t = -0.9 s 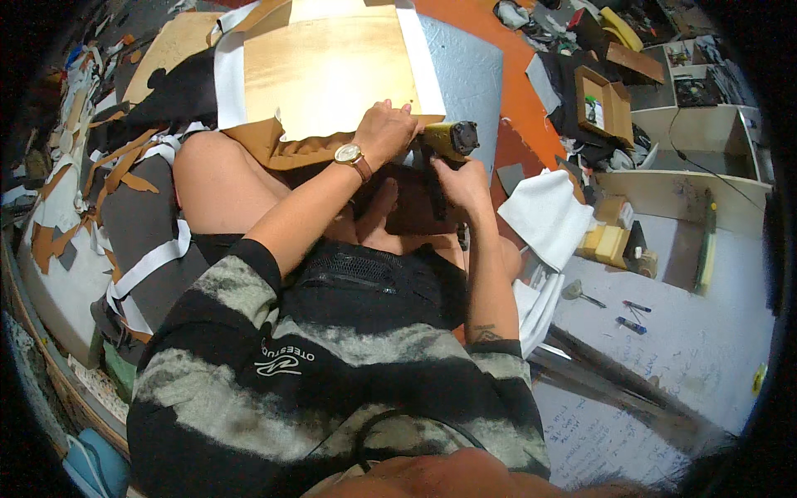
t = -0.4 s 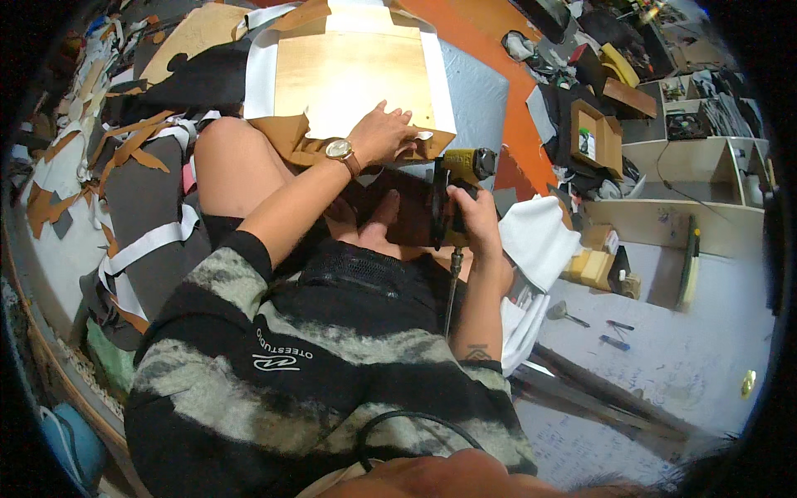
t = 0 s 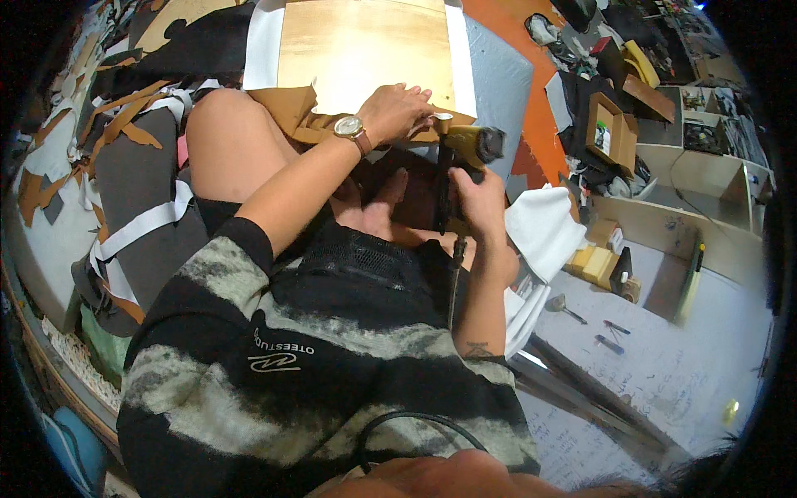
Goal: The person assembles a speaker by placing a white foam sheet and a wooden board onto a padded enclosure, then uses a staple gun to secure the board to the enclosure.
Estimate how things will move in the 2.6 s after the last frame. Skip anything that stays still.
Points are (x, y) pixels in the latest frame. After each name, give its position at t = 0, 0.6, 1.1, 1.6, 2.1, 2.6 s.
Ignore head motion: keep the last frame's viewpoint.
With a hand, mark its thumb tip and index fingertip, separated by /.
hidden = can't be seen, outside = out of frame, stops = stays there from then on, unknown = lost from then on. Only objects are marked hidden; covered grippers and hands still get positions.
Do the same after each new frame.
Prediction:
yellow and black staple gun: (464, 156) (451, 150) (473, 173) (488, 168) (496, 167) (485, 165)
dark grey fabric pad: hidden hidden (183, 190) (229, 162) (218, 136) (224, 169)
left hand: (429, 124)/(420, 116) (411, 122)/(402, 109) (385, 87)/(391, 74) (249, 200)/(247, 169) (211, 174)/(206, 164) (243, 211)/(242, 212)
right hand: (454, 172)/(455, 174) (440, 162)/(441, 172) (469, 176)/(468, 183) (480, 169)/(475, 174) (488, 168)/(483, 171) (476, 173)/(474, 176)

